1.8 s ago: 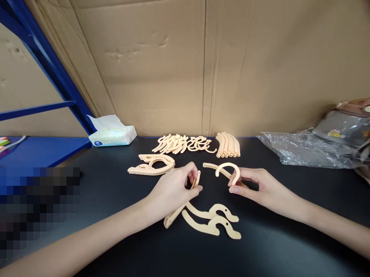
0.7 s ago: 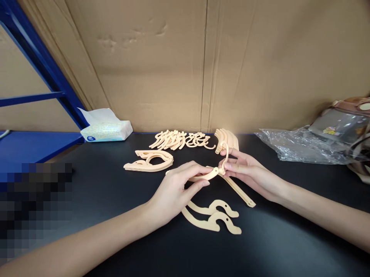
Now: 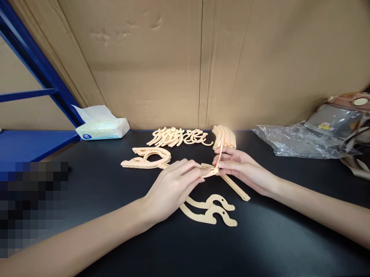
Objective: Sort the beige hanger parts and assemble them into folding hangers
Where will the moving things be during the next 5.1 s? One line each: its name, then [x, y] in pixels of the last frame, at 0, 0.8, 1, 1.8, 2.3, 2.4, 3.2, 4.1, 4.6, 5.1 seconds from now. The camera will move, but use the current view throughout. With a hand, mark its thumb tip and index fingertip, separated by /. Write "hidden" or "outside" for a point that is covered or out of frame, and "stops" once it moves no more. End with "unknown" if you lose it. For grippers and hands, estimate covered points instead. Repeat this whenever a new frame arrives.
beige hanger hook: [221, 150] [223, 150] [223, 151] [223, 152] [215, 143] [209, 137] [198, 143] [211, 151] [212, 150] [214, 153]
beige curved hanger arm: [194, 175] [191, 178] [191, 180] [193, 178] [183, 175] [182, 177] [176, 183] [182, 191] [184, 185] [187, 188]
beige curved hanger arm: [230, 182] [230, 182] [230, 182] [230, 182] [230, 182] [230, 182] [224, 171] [225, 176] [222, 182] [223, 184]
left hand: [202, 179]/[212, 173] [203, 181]/[209, 175] [202, 182]/[209, 177] [202, 180]/[207, 179] [205, 172]/[203, 172] [205, 167]/[202, 166] [196, 156]/[206, 153] [207, 173]/[217, 172] [206, 170]/[214, 170] [207, 172]/[214, 176]
right hand: [218, 165]/[215, 154] [216, 166]/[217, 145] [216, 166]/[216, 146] [218, 165]/[216, 148] [216, 169]/[215, 152] [217, 175]/[220, 166] [221, 174]/[222, 173] [224, 182]/[223, 176] [223, 186]/[223, 184] [222, 188]/[233, 192]

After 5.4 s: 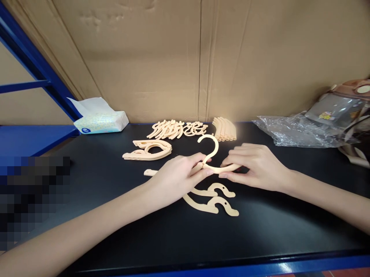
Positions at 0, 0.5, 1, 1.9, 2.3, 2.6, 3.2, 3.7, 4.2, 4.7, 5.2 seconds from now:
beige hanger hook: [216, 141] [213, 144] [222, 146] [219, 159] [228, 143] [228, 143] [228, 144] [225, 147] [225, 154] [222, 157] [221, 158]
beige curved hanger arm: [178, 174] [180, 173] [216, 173] [218, 172] [225, 161] [228, 159] [226, 164] [226, 166] [228, 170] [226, 174] [225, 174]
beige curved hanger arm: [225, 168] [219, 147] [224, 143] [216, 156] [230, 138] [234, 135] [233, 135] [231, 141] [229, 148] [227, 150] [225, 152]
beige notched hanger end piece: [210, 190] [210, 190] [210, 190] [212, 189] [208, 181] [190, 157] [196, 167] [199, 170] [200, 174] [198, 178] [198, 178]
left hand: [214, 168]/[203, 174] [215, 175]/[203, 175] [207, 173]/[207, 169] [214, 197]/[216, 190] [206, 177]/[209, 181] [203, 160]/[194, 160] [208, 169]/[197, 174] [207, 170]/[193, 169] [208, 173]/[192, 170] [206, 177]/[190, 176] [205, 176]/[189, 176]
right hand: [222, 173]/[226, 169] [224, 167]/[214, 158] [233, 156]/[234, 158] [222, 176]/[222, 175] [229, 165]/[230, 167] [227, 162]/[233, 163] [225, 167]/[235, 167] [223, 171]/[234, 170] [222, 175]/[234, 175] [219, 180]/[230, 178] [218, 181]/[230, 179]

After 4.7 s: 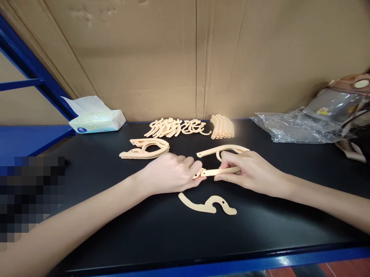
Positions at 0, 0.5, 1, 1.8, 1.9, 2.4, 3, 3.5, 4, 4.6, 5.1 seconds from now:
beige hanger hook: [219, 155] [218, 155] [215, 152] [212, 141] [211, 139] [215, 137] [216, 134] [216, 133] [217, 139] [210, 151] [208, 157]
beige curved hanger arm: [223, 171] [222, 171] [220, 173] [217, 174] [217, 175] [217, 170] [208, 166] [207, 165] [210, 169] [211, 172] [206, 174]
beige curved hanger arm: [223, 147] [221, 149] [221, 145] [214, 138] [215, 135] [218, 132] [221, 136] [221, 135] [221, 135] [215, 149] [212, 155]
beige notched hanger end piece: [195, 175] [195, 176] hidden hidden hidden [198, 155] [196, 154] [200, 157] [194, 163] [198, 159] [199, 159]
left hand: [203, 174]/[186, 174] [202, 174]/[186, 174] [204, 178]/[194, 178] [196, 183]/[191, 180] [188, 184]/[190, 183] [188, 160]/[203, 155] [190, 164]/[197, 164] [195, 168]/[194, 169] [195, 169]/[195, 161] [194, 164]/[196, 154] [194, 162]/[193, 156]
right hand: [216, 177]/[227, 175] [215, 178]/[227, 176] [215, 178]/[223, 176] [221, 149]/[216, 147] [222, 149]/[216, 144] [225, 145]/[222, 143] [224, 145]/[222, 143] [223, 147]/[224, 147] [222, 149]/[228, 153] [219, 159]/[221, 161] [218, 169]/[214, 167]

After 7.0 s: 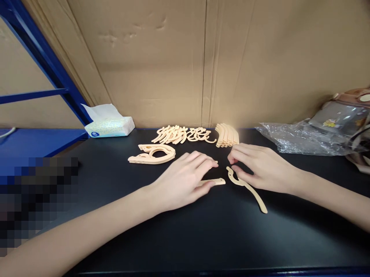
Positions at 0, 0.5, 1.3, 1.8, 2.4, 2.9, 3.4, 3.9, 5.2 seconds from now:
beige curved hanger arm: [204, 183] [206, 183] [206, 180] [208, 174] stops
beige notched hanger end piece: [245, 184] [246, 184] [236, 168] [229, 166] [229, 164] [231, 168] [230, 172] [228, 174] [231, 170]
left hand: [212, 181]/[216, 172] [221, 196]/[213, 182] [219, 184]/[208, 183] [216, 177]/[212, 173] [216, 175]/[214, 172] [215, 176]/[216, 176] [216, 179]/[216, 180] [216, 180]/[215, 182] [216, 179]/[205, 185]
right hand: [235, 166]/[236, 169] [226, 176]/[239, 169] [234, 167]/[236, 171] [227, 167]/[224, 171] [226, 166]/[226, 178] [223, 174]/[226, 180] [225, 174]/[231, 179] [226, 176]/[235, 176] [224, 174]/[232, 179]

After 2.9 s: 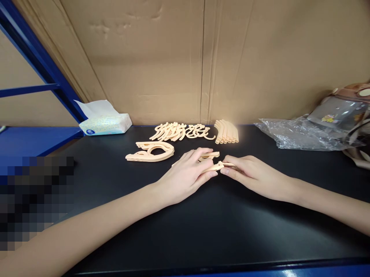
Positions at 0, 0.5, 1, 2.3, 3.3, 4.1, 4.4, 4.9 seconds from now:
beige curved hanger arm: [201, 156] [201, 158] [202, 158] [201, 155] [203, 158] [196, 158] [195, 155] [193, 154]
beige curved hanger arm: [206, 170] [207, 172] [207, 173] [206, 171] [208, 173] [210, 191] [213, 190] [206, 198]
beige notched hanger end piece: [230, 165] [229, 168] [228, 171] [231, 166] [228, 173] [243, 182] [229, 177] [222, 186]
left hand: [214, 173]/[215, 173] [215, 176]/[215, 177] [216, 177]/[214, 179] [215, 175]/[205, 182] [216, 177]/[210, 182] [204, 170]/[211, 163] [205, 168]/[208, 158] [205, 166]/[205, 153]
right hand: [222, 170]/[225, 177] [224, 171]/[231, 176] [225, 172]/[234, 173] [224, 171]/[231, 176] [226, 173]/[234, 174] [246, 192]/[246, 195] [238, 186]/[226, 188] [228, 204]/[220, 192]

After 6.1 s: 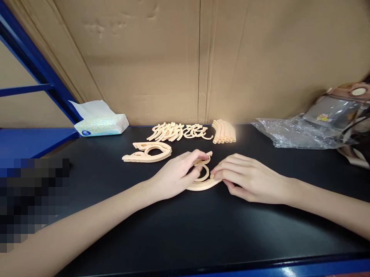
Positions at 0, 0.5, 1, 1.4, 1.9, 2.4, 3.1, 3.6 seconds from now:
beige hanger hook: [206, 169] [213, 167] [213, 166] [216, 167] [209, 177] [206, 178] [150, 137] [146, 147]
beige curved hanger arm: [196, 162] [198, 181] [200, 179] [204, 181] [213, 194] [212, 198] [156, 143] [152, 154]
beige curved hanger arm: [206, 185] [222, 181] [223, 178] [227, 178] [223, 174] [224, 176] [157, 130] [153, 141]
beige notched hanger end piece: hidden [202, 167] [202, 168] [205, 171] [201, 181] [199, 184] [146, 139] [142, 150]
beige notched hanger end piece: [210, 179] [218, 176] [219, 173] [222, 170] [215, 171] [215, 174] [151, 133] [147, 143]
left hand: [202, 169]/[210, 161] [198, 170]/[215, 169] [196, 170]/[210, 169] [199, 174]/[215, 170] [208, 199]/[217, 157] [213, 210]/[219, 166] [156, 147]/[156, 131] [152, 154]/[155, 139]
right hand: [226, 180]/[216, 182] [228, 164]/[216, 164] [227, 168]/[216, 165] [225, 164]/[220, 164] [223, 174]/[213, 163] [225, 160]/[219, 157] [224, 161]/[218, 160] [222, 164]/[218, 166]

